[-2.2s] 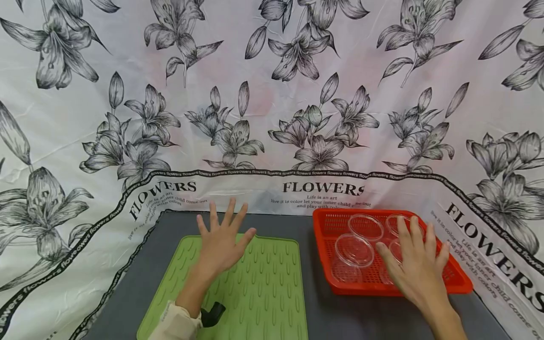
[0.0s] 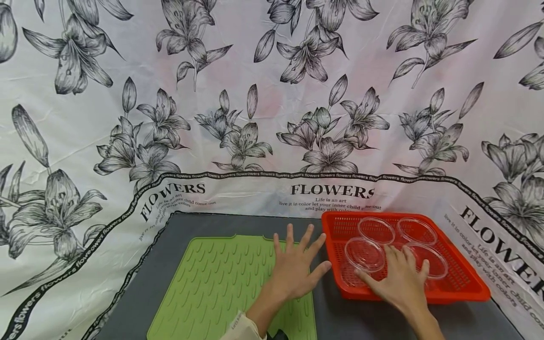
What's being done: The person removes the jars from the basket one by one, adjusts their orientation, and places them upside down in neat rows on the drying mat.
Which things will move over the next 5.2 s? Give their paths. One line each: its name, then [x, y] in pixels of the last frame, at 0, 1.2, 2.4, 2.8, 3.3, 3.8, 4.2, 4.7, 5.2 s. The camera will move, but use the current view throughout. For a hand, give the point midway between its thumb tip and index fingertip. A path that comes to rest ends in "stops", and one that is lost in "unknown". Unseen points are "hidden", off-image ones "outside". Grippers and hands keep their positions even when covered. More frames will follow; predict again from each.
clear plastic jar: [361, 263] [360, 262] [366, 253] [365, 251] [360, 251] [351, 255] [341, 264] [336, 271] [328, 270]
right hand: [373, 256] [367, 255] [375, 240] [373, 237] [370, 238] [357, 244] [350, 252] [342, 261] [334, 260]

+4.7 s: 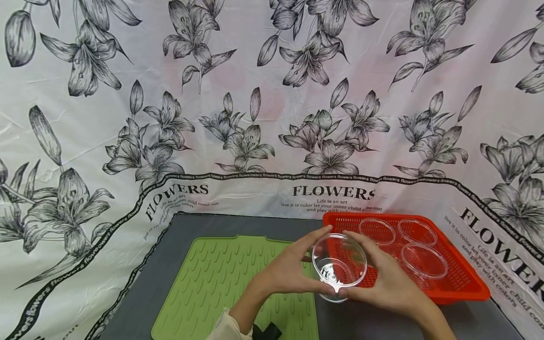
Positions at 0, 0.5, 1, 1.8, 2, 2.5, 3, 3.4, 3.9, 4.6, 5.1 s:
clear plastic jar: [337, 267] [329, 267] [321, 260] [322, 261] [323, 261] [321, 259] [321, 257] [319, 255] [312, 247] [303, 242] [298, 240]
left hand: [336, 257] [329, 260] [318, 253] [312, 249] [312, 247] [314, 247] [322, 252] [315, 250] [297, 235] [286, 229] [281, 229]
right hand: [343, 259] [336, 258] [339, 259] [335, 263] [335, 263] [334, 262] [326, 259] [324, 256] [336, 251] [326, 241] [324, 236]

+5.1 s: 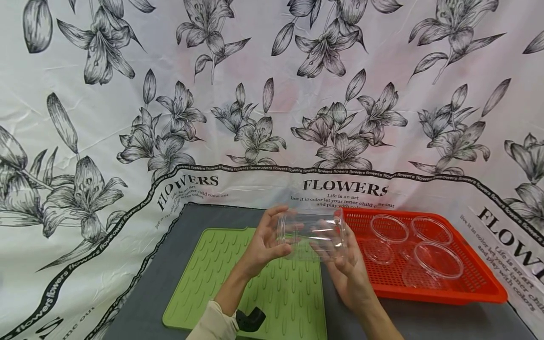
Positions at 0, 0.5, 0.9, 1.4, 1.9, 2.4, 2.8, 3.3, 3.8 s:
clear plastic jar: [311, 236] [308, 236] [307, 237] [301, 236] [284, 235] [267, 234] [261, 234] [258, 235] [251, 236]
left hand: [293, 224] [279, 218] [260, 221] [229, 230] [214, 246] [213, 251] [211, 250] unknown
right hand: [337, 232] [335, 229] [332, 229] [323, 229] [300, 230] [282, 228] [276, 228] [271, 228] [262, 228]

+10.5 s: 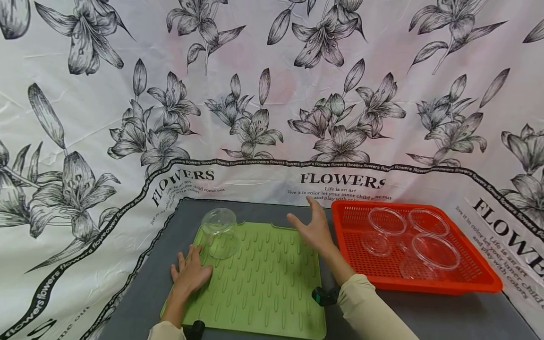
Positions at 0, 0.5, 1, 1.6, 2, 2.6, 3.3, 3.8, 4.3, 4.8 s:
right hand: [302, 204] [320, 204] [329, 205] [345, 206] [359, 209] [372, 207] [392, 209] [396, 218] stops

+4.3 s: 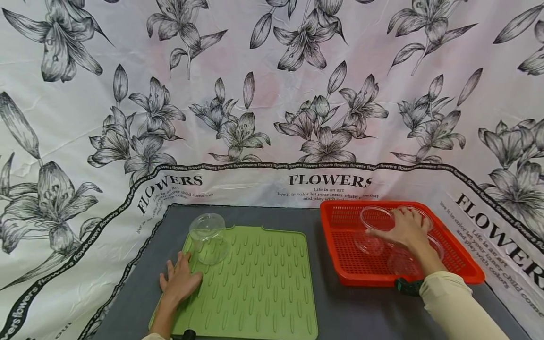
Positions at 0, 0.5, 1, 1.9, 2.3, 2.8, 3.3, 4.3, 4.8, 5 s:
clear plastic jar: [374, 230] [374, 230] [373, 214] [373, 210] [371, 209] [370, 209] [367, 210] [333, 229] [316, 241] [310, 245]
right hand: [382, 219] [381, 215] [381, 198] [381, 195] [380, 194] [379, 194] [375, 195] [338, 215] [322, 227] [316, 231]

